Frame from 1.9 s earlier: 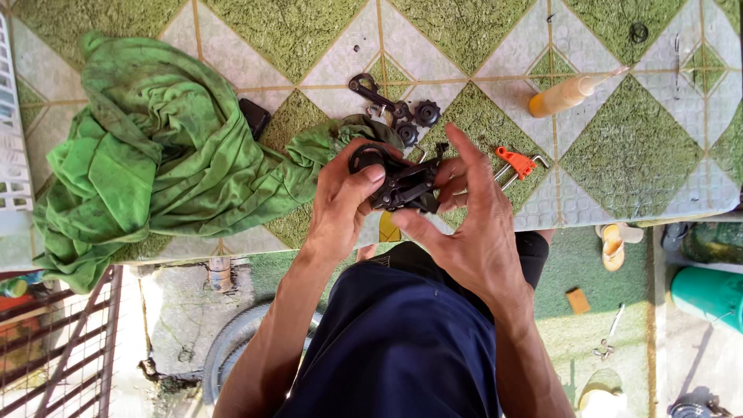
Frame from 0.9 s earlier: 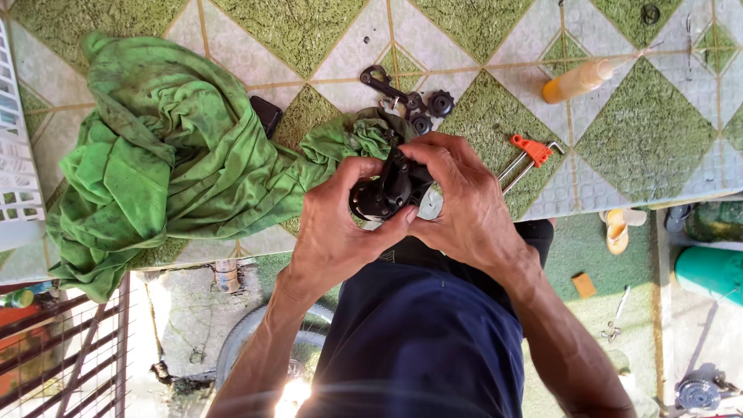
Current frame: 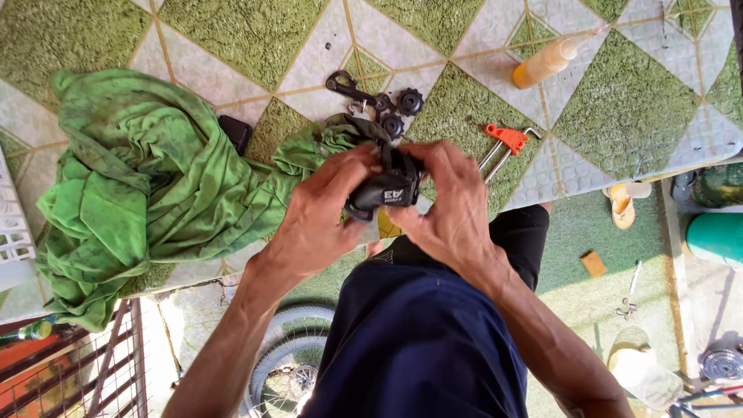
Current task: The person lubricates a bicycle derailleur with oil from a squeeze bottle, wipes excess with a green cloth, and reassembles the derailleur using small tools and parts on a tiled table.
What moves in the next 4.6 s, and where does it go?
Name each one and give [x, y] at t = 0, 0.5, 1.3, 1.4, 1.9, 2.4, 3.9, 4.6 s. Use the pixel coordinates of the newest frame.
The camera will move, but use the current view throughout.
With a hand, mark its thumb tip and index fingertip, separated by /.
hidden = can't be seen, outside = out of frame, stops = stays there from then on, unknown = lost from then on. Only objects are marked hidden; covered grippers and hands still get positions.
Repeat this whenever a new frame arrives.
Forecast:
black bicycle derailleur: [384, 186] [387, 210] [373, 180] [378, 180] [386, 198] [384, 193] [346, 199] [328, 188]
left hand: [375, 209]/[378, 165] [372, 238]/[373, 181] [333, 186]/[343, 144] [344, 186]/[355, 141] [364, 223]/[371, 172] [359, 209]/[373, 164] [278, 217]/[313, 191] [320, 164]/[279, 136]
right hand: [390, 205]/[408, 154] [381, 239]/[407, 174] [394, 211]/[419, 185] [400, 209]/[428, 186] [395, 217]/[419, 176] [391, 215]/[417, 172] [354, 221]/[376, 173] [390, 193]/[392, 167]

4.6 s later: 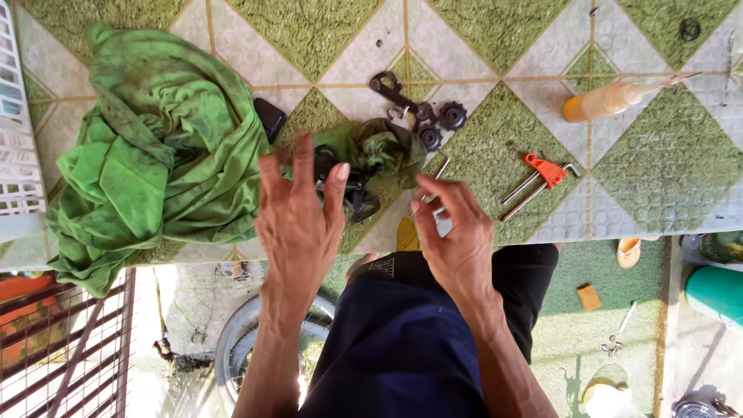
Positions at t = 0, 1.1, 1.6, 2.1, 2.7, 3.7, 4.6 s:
black bicycle derailleur: [348, 192] [345, 216] [403, 176] [432, 177] [384, 159] [382, 160] [376, 152]
green cloth: [163, 151] [163, 151] [163, 151] [164, 145] [184, 150] stops
left hand: [344, 165]/[305, 130] [309, 213]/[341, 177] [371, 156]/[414, 164] [317, 140]/[315, 127] [376, 165]/[374, 157] [387, 174]/[373, 157] [421, 130]/[429, 102]
right hand: [411, 204]/[417, 178] [381, 121]/[365, 106] [453, 153]/[427, 157] [479, 157]/[465, 153] [447, 130]/[443, 109] [405, 93]/[407, 93] [492, 128]/[496, 121]

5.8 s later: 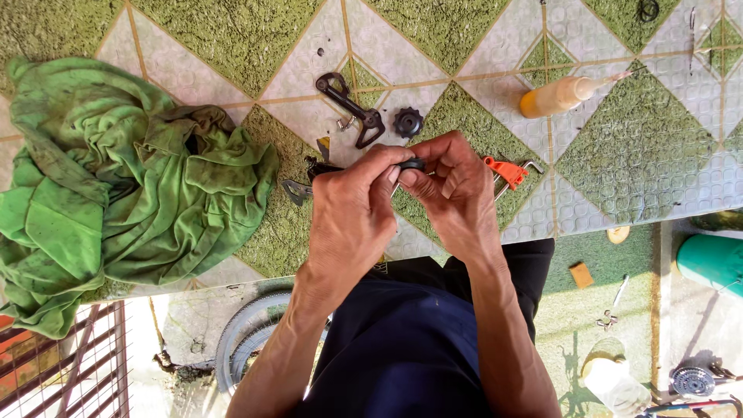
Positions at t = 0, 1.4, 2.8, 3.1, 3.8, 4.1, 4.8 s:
green cloth: [128, 186] [81, 206] [110, 201] [111, 207] stops
black toothed pulley wheel: [411, 165] [194, 213] hidden hidden hidden [207, 225] hidden
left hand: [392, 170]/[404, 156] [206, 216]/[203, 203] [211, 215]/[207, 216] [216, 216]/[209, 216] [214, 221]/[208, 215] [204, 225]/[206, 219] [205, 222]/[204, 219]
right hand: [400, 173]/[413, 156] [195, 201]/[191, 190] [205, 209]/[217, 188] [211, 208]/[214, 192] [221, 208]/[217, 193] [244, 195]/[208, 174] [194, 199]/[210, 188]

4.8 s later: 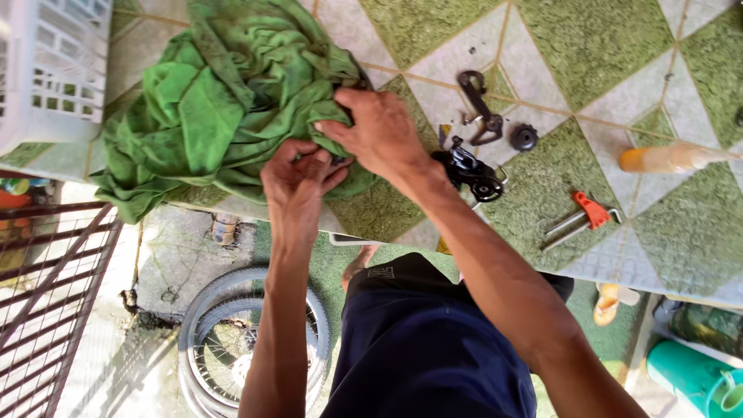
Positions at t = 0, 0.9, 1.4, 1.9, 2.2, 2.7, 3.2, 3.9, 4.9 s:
black bicycle derailleur: [470, 172] [507, 175] [483, 154] [430, 176] [418, 184] [438, 183] [434, 186] [431, 192] [444, 194]
green cloth: [232, 110] [264, 95] stops
black toothed pulley wheel: hidden [527, 228] [581, 213] [546, 172] [527, 160] [531, 150] stops
black derailleur cage plate: [479, 107] [479, 107] [479, 107] [479, 107] [479, 107] [489, 99] [482, 174] [456, 196] [467, 188]
left hand: [328, 151]/[327, 148] [526, 196]/[536, 163] [496, 169]/[498, 141] [436, 133]/[464, 140] [422, 142]/[432, 134] [464, 179]/[442, 149] [430, 167]/[435, 155] [412, 147]/[434, 160] [481, 171]/[450, 179]
right hand: [321, 128]/[336, 124] [511, 228]/[501, 227] [557, 218]/[547, 214] [518, 178]/[525, 173] [500, 162]/[525, 139] [492, 127]/[512, 118] [501, 194]/[510, 177] [457, 216]/[492, 176] [534, 169]/[538, 157]

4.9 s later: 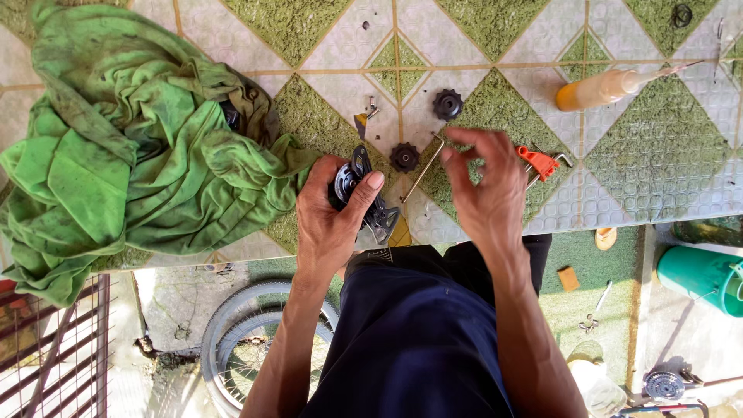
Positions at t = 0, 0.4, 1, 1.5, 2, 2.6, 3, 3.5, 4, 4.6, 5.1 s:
black bicycle derailleur: [362, 200] [358, 189] [336, 199] [350, 207] [351, 210] [360, 211] [332, 198] [354, 184] [396, 127] [460, 95] [433, 122]
black toothed pulley wheel: [404, 157] [404, 157] [404, 157] [404, 157] [404, 157] [404, 157] [404, 157] [440, 137] [487, 107] [483, 111] [481, 113]
black toothed pulley wheel: [447, 104] [450, 104] [410, 140] [340, 176] [331, 178] [331, 179] [301, 168] [325, 138] [371, 55] [458, 11] [373, 120]
black derailleur cage plate: [371, 195] [396, 157] stops
left hand: [378, 176]/[357, 187] [342, 160]/[347, 162] [308, 182]/[329, 159] [307, 189]/[342, 164] [305, 188]/[343, 166] [333, 184]/[342, 164] [295, 169]/[300, 155] [332, 142]/[322, 129] [379, 58]/[374, 55] [472, 6]/[459, 13] [373, 120]/[362, 130]
right hand: [445, 150]/[448, 135] [449, 109]/[464, 89] [420, 144]/[420, 123] [354, 177]/[351, 155] [345, 182]/[344, 160] [342, 184]/[344, 163] [441, 150]/[442, 133] [428, 153]/[448, 126] [492, 128]/[500, 99] [571, 159]/[588, 135] [481, 169]/[488, 156]

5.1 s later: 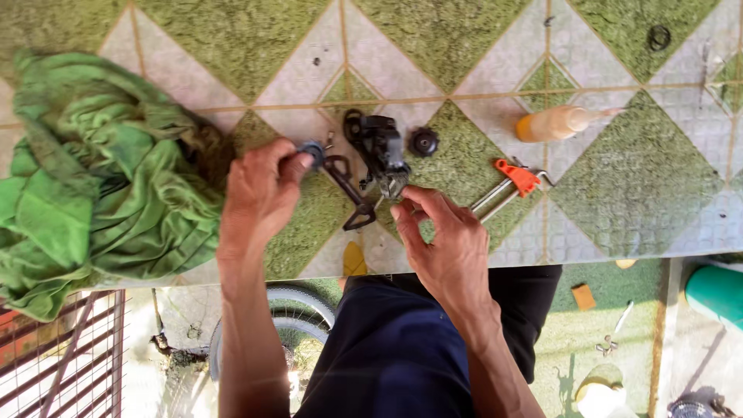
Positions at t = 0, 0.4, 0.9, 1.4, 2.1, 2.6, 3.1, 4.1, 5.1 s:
black toothed pulley wheel: [423, 142] [423, 142] [423, 142] [423, 142] [429, 208] [385, 226] [314, 223] [298, 216] [314, 209]
small silver bolt: hidden hidden hidden hidden hidden [324, 141] [324, 141] hidden [322, 215]
left hand: [305, 157]/[297, 165] [268, 174]/[272, 181] [261, 187]/[252, 177] [159, 184]/[159, 197] [344, 234]/[349, 218] [364, 237]/[362, 224] [304, 227]/[301, 218] [280, 226]/[285, 213] [299, 219]/[300, 201]
right hand: [398, 209]/[405, 196] [350, 217]/[369, 202] [378, 216]/[384, 207] [413, 205]/[411, 192] [418, 222]/[430, 195] [385, 239]/[388, 217] [356, 231]/[352, 214] [329, 170]/[323, 164] [328, 226]/[327, 222]

